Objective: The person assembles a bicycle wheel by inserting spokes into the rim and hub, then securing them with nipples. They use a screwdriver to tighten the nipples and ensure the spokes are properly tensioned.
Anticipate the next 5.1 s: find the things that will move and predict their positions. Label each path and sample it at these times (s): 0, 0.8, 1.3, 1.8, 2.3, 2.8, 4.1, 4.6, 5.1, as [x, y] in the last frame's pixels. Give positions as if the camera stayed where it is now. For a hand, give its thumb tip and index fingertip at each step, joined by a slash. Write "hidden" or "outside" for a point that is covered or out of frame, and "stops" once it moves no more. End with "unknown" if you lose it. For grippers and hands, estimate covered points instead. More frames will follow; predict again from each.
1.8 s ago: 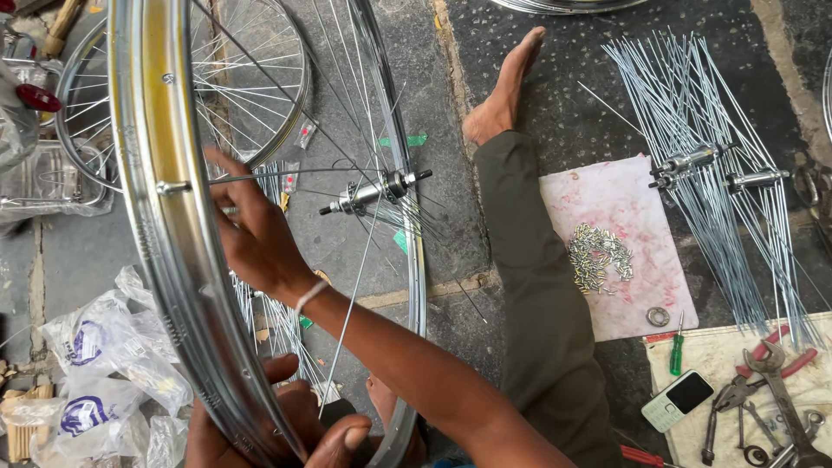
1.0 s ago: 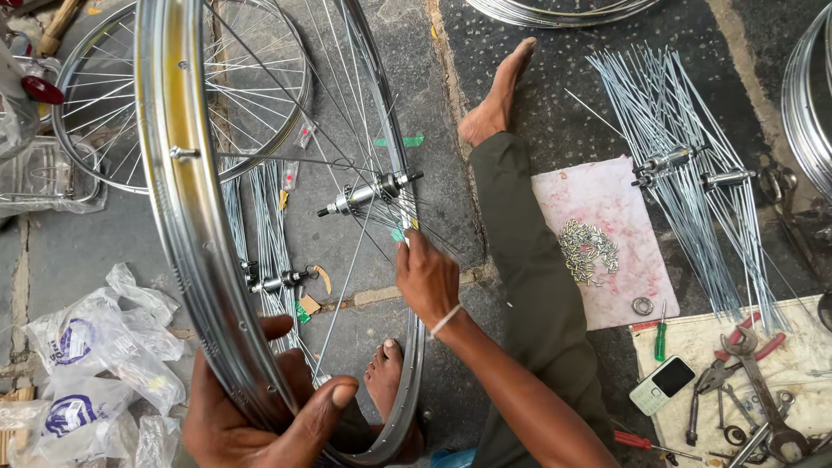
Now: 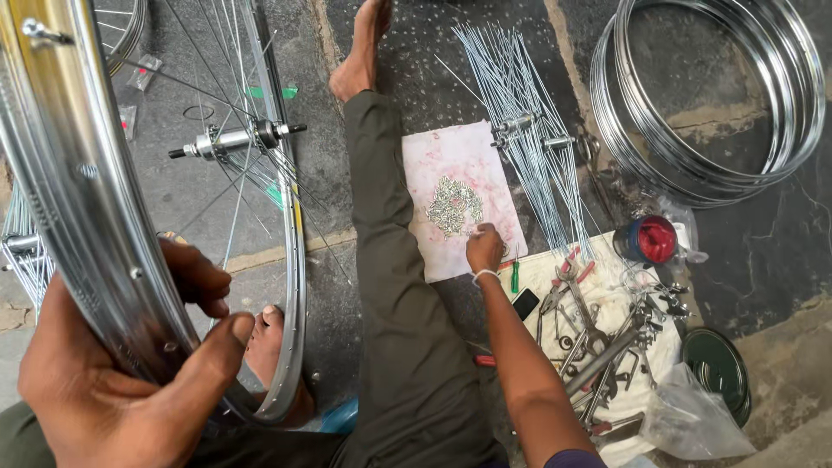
partly laced chrome bicycle wheel: [195, 162] [131, 203] [28, 271] [51, 259] [63, 268] [75, 238] [194, 178] [186, 182] [183, 185]
small silver spoke nipple: hidden [354, 185] [57, 319] hidden hidden hidden outside outside outside
left hand: [233, 322]/[172, 252] [240, 321]/[194, 250] [219, 344]/[166, 233] [222, 346]/[183, 238] [221, 328]/[176, 221] outside outside outside outside
right hand: [474, 232]/[479, 223] [374, 194]/[359, 181] [103, 314]/outside [135, 307]/[120, 273] [112, 313]/[97, 273] [81, 286]/[51, 268] [26, 316]/[10, 315] [33, 310]/outside [43, 336]/[4, 302]

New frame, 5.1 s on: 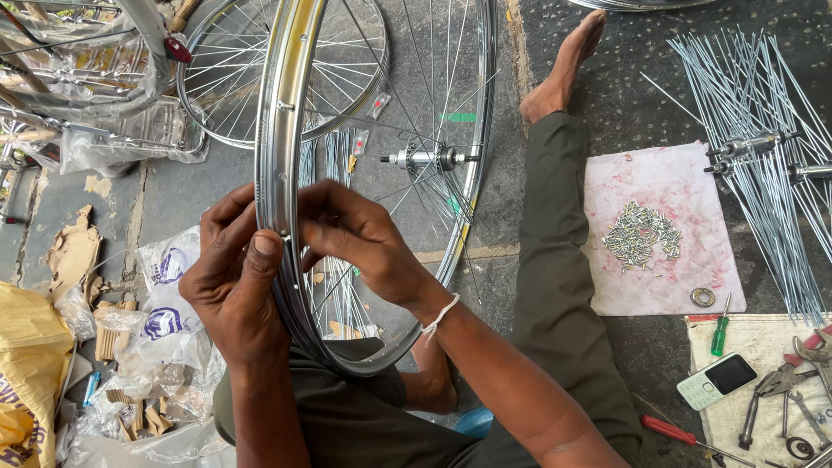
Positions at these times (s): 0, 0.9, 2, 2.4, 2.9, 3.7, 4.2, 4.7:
partly laced chrome bicycle wheel: [390, 161] [378, 142] [396, 164] [379, 190] [347, 202] [365, 186] [401, 174] [403, 171]
small silver spoke nipple: hidden hidden [623, 202] [390, 249] hidden hidden [319, 285] [313, 284]
left hand: [271, 242]/[260, 202] [360, 284]/[318, 195] [439, 274]/[419, 233] [442, 282]/[417, 228] [443, 290]/[421, 216] [310, 291]/[305, 241] [304, 279]/[297, 233] [295, 284]/[286, 238]
right hand: [309, 249]/[297, 225] [466, 149]/[455, 138] [625, 183]/[619, 181] [405, 257]/[387, 224] [382, 256]/[362, 238] [365, 292]/[336, 250] [333, 291]/[311, 257] [329, 279]/[307, 269]

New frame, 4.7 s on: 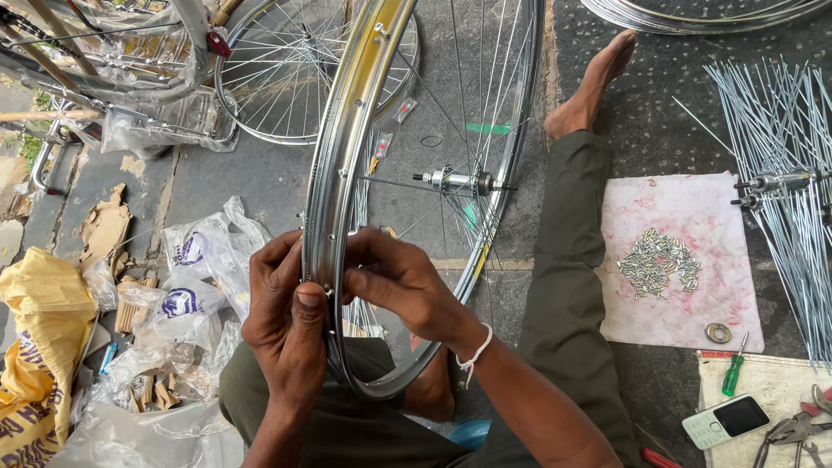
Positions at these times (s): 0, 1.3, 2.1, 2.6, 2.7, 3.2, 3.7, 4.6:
small silver spoke nipple: [330, 291] hidden [316, 294] [314, 285] [314, 288] [316, 304] [319, 302] [311, 290]
left hand: [312, 291]/[308, 242] [305, 315]/[309, 286] [307, 314]/[304, 308] [309, 302]/[303, 273] [305, 295]/[318, 282] [313, 308]/[309, 293] [315, 319]/[307, 294] [303, 311]/[285, 302]
right hand: [346, 288]/[326, 275] [354, 268]/[362, 278] [352, 267]/[360, 279] [355, 267]/[361, 277] [352, 268]/[360, 278] [351, 274]/[358, 281] [351, 274]/[359, 283] [348, 262]/[358, 272]

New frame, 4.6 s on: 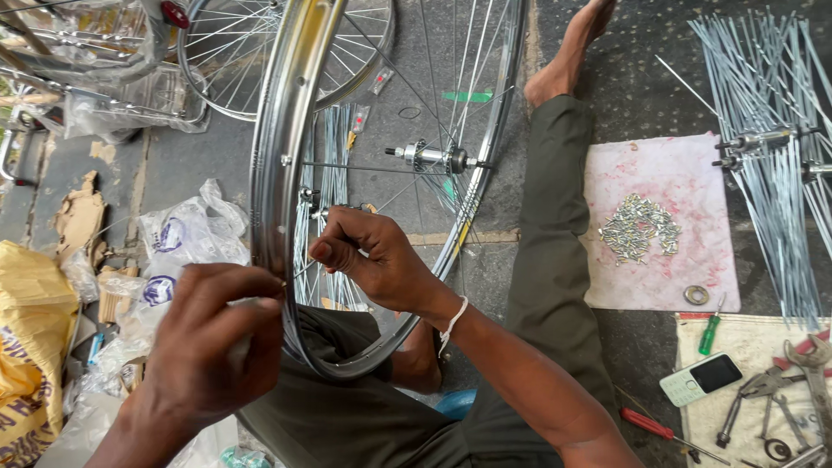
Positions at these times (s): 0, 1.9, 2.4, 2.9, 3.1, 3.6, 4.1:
partly laced chrome bicycle wheel: [406, 161] hidden [368, 186] [335, 190] [333, 187] [334, 194] [336, 195]
red-handled screwdriver: [670, 436] [682, 377] outside [579, 410] [572, 409] [486, 390] [405, 427]
small silver spoke nipple: [283, 283] hidden [410, 258] [329, 276] [344, 273] [300, 289] [251, 303]
right hand: [324, 252]/[336, 263] [697, 396]/[698, 377] unknown

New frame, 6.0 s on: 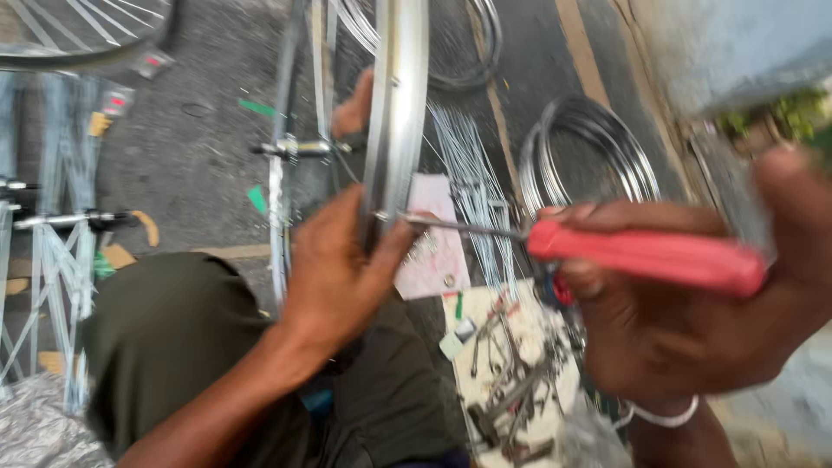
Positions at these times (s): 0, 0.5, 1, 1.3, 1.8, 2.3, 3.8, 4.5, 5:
partly laced chrome bicycle wheel: [338, 153] [306, 140] [278, 127] [261, 120] [301, 98] [292, 95] [305, 112] [312, 108] [276, 125]
red-handled screwdriver: [591, 247] [457, 354] [430, 452] hidden hidden hidden hidden hidden hidden
round metal spoke key: [449, 279] [449, 279] [461, 263] [431, 217] [251, 179] [198, 207] [260, 191] [278, 198] [377, 146]
right hand: [561, 254]/[670, 173] [453, 360]/[449, 341] [435, 278]/[442, 270] [409, 229]/[399, 230] [205, 231]/[247, 166] [204, 259]/[174, 204] [189, 263]/[193, 170] [175, 248]/[170, 148] [282, 201]/[278, 181]

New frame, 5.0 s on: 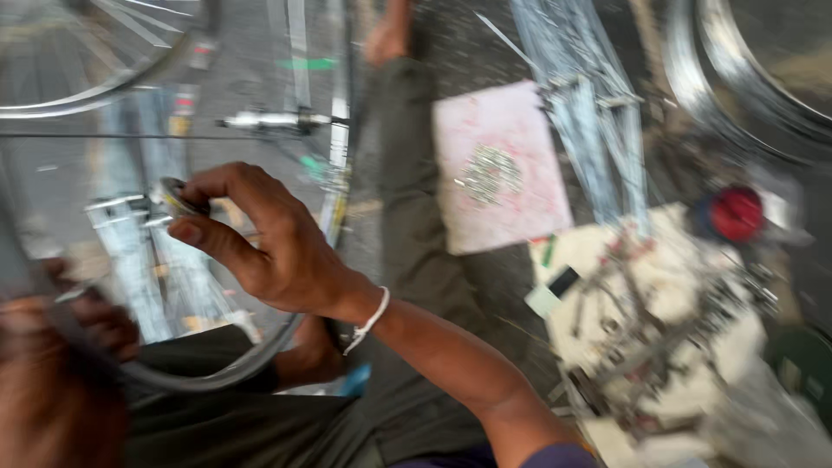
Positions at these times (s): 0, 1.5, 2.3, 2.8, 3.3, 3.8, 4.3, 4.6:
partly laced chrome bicycle wheel: [208, 149] [216, 119] [184, 78] [158, 81] [195, 99] [167, 86] [172, 116] [203, 139]
round metal spoke key: [182, 199] [555, 313] [555, 313] [555, 313] [555, 313] [555, 313] [555, 313] hidden
left hand: [61, 303]/[74, 297] [69, 171]/[145, 193] [242, 281]/[131, 195] [222, 249]/[112, 187] [189, 232]/[97, 170] [171, 224]/[96, 144] [198, 243]/[129, 206] [211, 278]/[161, 257]
right hand: [205, 246]/[209, 219] [235, 221]/[225, 208] [273, 202]/[245, 175] [262, 169]/[274, 134] [279, 131]/[291, 141] [275, 166]/[274, 149] [328, 194]/[331, 171] [514, 191]/[520, 182]

